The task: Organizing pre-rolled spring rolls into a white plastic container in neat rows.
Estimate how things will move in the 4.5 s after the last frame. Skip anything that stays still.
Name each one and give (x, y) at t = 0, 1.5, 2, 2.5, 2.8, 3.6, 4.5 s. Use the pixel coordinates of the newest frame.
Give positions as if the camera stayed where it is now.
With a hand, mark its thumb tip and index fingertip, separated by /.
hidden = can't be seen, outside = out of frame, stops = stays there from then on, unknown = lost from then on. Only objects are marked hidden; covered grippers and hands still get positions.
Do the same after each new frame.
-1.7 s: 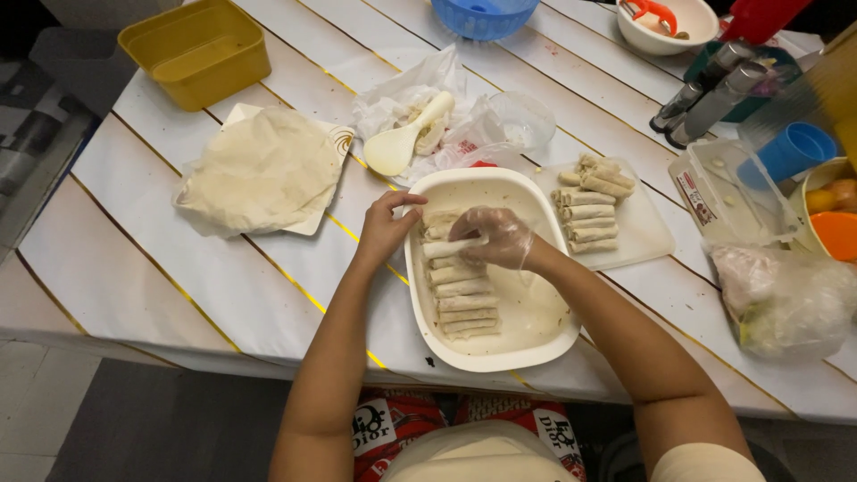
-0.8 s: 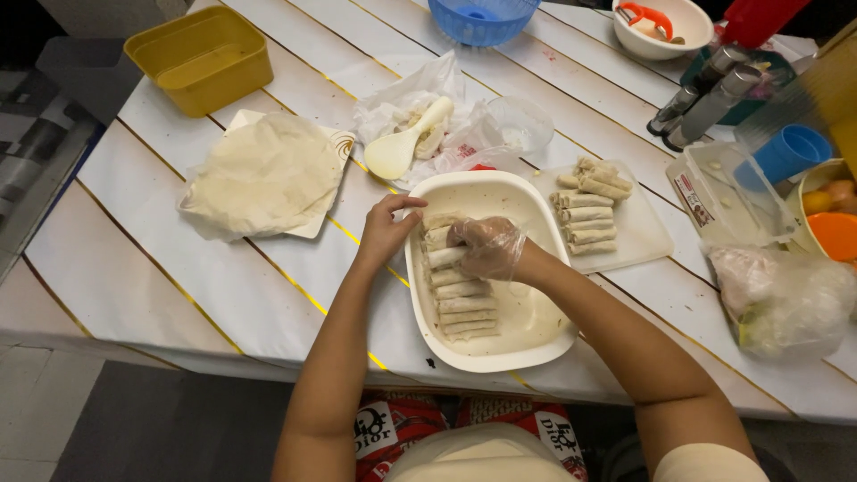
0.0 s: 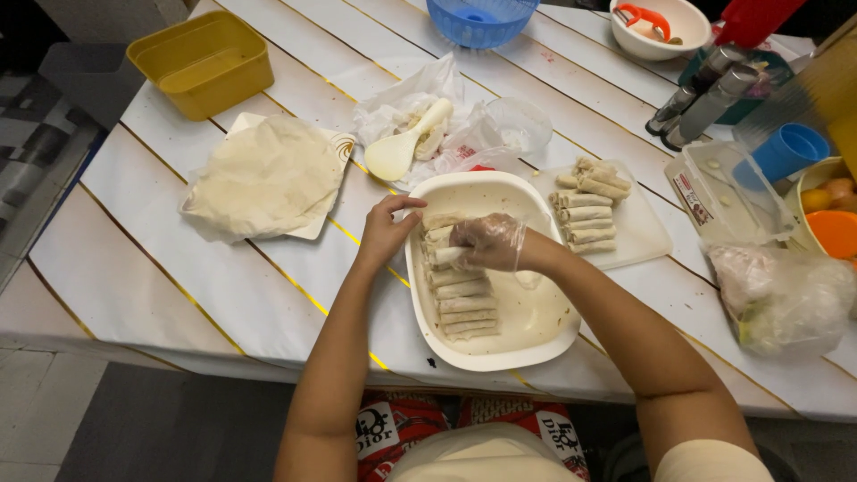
beige spring roll: (592, 246) (592, 246) (592, 246) (590, 248) (592, 247) (601, 249) (447, 228)
right hand: (459, 261)/(453, 245) (557, 205)/(552, 193) (595, 258)/(589, 231) (593, 264)/(587, 234) (592, 264)/(589, 231) (600, 268)/(606, 245) (452, 240)/(447, 221)

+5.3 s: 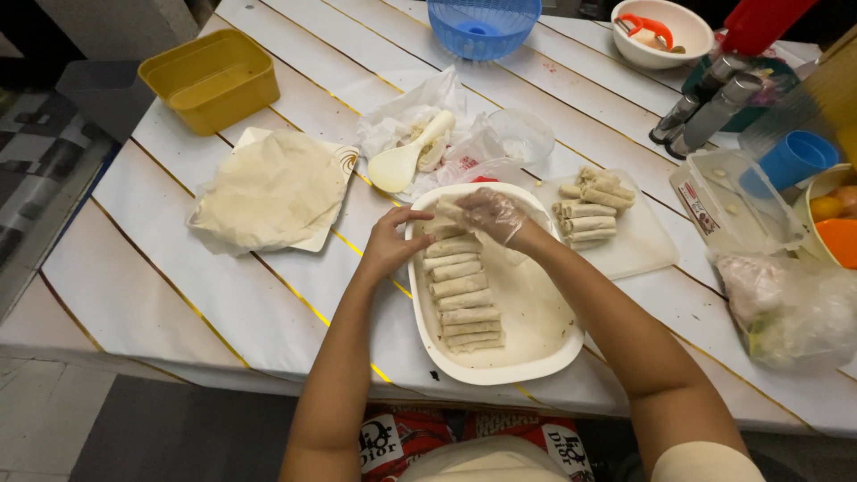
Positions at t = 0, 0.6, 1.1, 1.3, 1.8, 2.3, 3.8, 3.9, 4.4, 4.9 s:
beige spring roll: (457, 214) (447, 230) stops
pale spring roll: hidden hidden hidden (605, 192) (607, 187) (625, 189) (477, 351) stops
left hand: (434, 240)/(431, 214) (423, 225)/(423, 213) (426, 232)/(427, 225) stops
right hand: (461, 219)/(456, 208) (453, 230)/(445, 218) (593, 187)/(583, 173) (624, 209)/(611, 185) (606, 222)/(614, 180) (617, 203)/(626, 190) (498, 342)/(497, 332) (503, 348)/(503, 334) (476, 350)/(481, 335) (493, 357)/(487, 312)

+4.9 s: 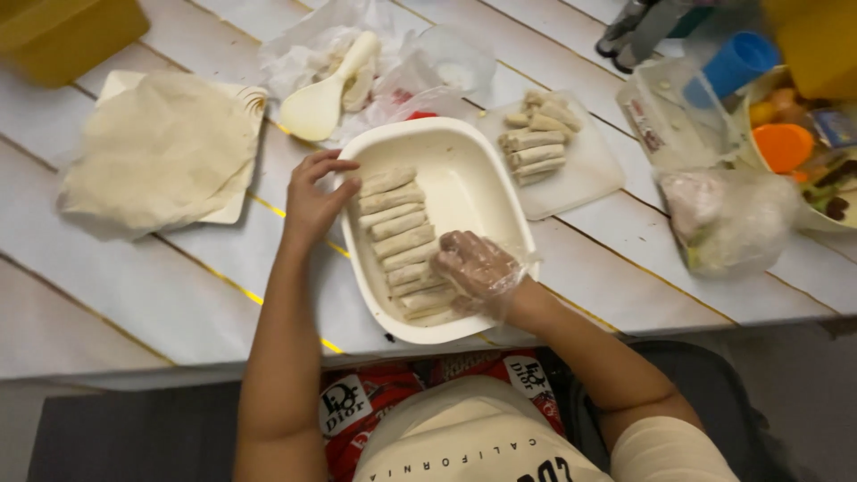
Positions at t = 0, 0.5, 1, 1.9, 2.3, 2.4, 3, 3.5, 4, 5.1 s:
pale spring roll: hidden (538, 178) (540, 180) (433, 298) (419, 294) (418, 296) (428, 298) (429, 298) (417, 293) (425, 290)
right hand: (450, 307)/(439, 262) (550, 175)/(540, 147) (540, 182)/(539, 153) (451, 307)/(451, 284) (438, 301)/(433, 286) (440, 301)/(437, 289) (432, 302)/(437, 289) (427, 310)/(423, 290) (433, 325)/(429, 303) (540, 159)/(541, 143)

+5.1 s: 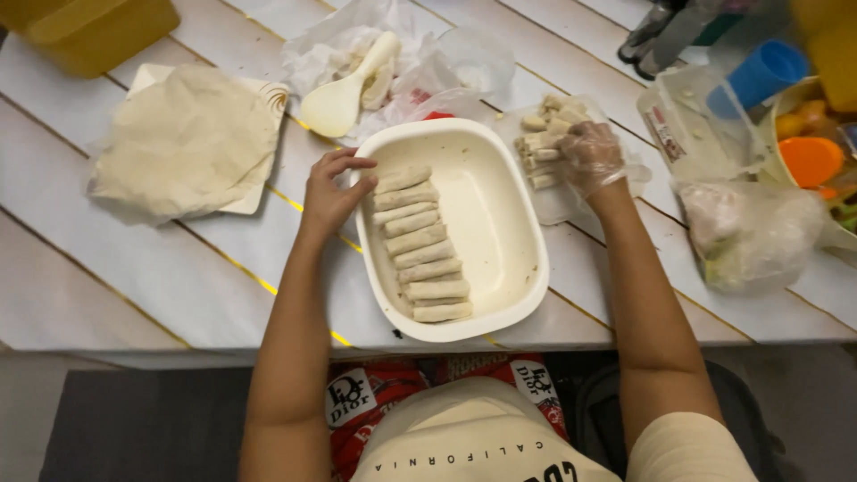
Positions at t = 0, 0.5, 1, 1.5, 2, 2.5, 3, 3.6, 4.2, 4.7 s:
pale spring roll: (554, 178) (437, 302) (429, 291) stops
cream spring roll: hidden hidden hidden (570, 123) (577, 129) (582, 127) (456, 257) (433, 268) (426, 256) (426, 256)
right hand: (554, 163)/(556, 147) (442, 307)/(442, 294) (419, 310)/(418, 297) (577, 143)/(577, 104) (572, 136)/(584, 121) (574, 143)/(588, 122) (445, 279)/(441, 247) (436, 281)/(429, 260) (502, 223)/(512, 219) (555, 166)/(558, 141)

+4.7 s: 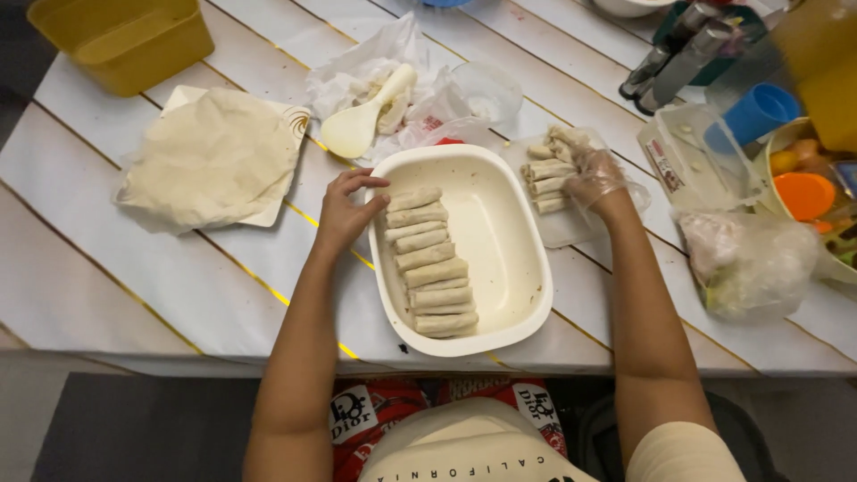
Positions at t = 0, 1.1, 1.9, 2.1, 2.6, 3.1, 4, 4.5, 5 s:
white spring roll: (568, 178) (558, 177) (560, 180) (468, 228) (440, 240) (441, 244) (431, 254) stops
right hand: (560, 193)/(563, 169) (557, 189)/(570, 174) (549, 191)/(570, 178) (480, 231)/(486, 206) (436, 263)/(438, 245) (448, 261)/(438, 245) (542, 147)/(537, 121) (567, 165)/(568, 137) (568, 160)/(576, 171)

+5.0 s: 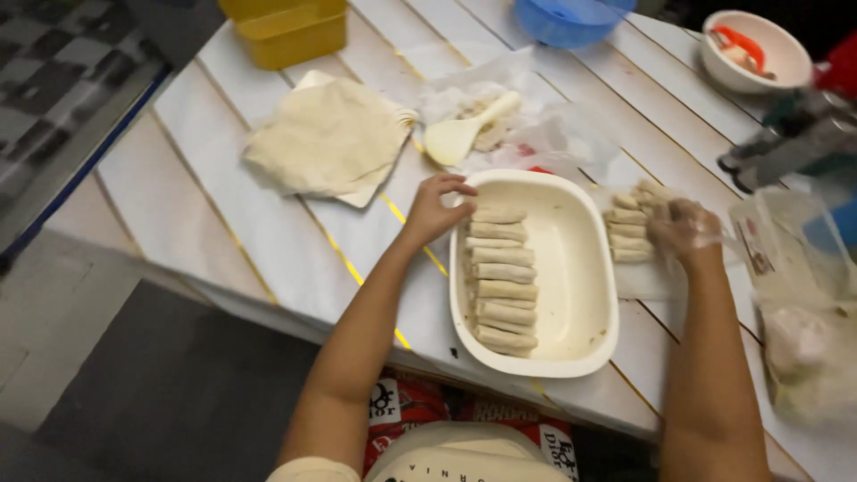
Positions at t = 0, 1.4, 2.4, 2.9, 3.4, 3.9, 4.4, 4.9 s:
pale spring roll: (659, 209) (506, 215) (498, 240) stops
pale spring roll: hidden hidden hidden (654, 192) (678, 192) (519, 189) (504, 184) (498, 188)
right hand: (654, 218)/(659, 230) (513, 231)/(506, 213) (644, 192)/(643, 168) (638, 205)/(649, 194) (661, 199)/(675, 190) (519, 208)/(516, 179) (511, 196)/(504, 177) (515, 203)/(506, 182)

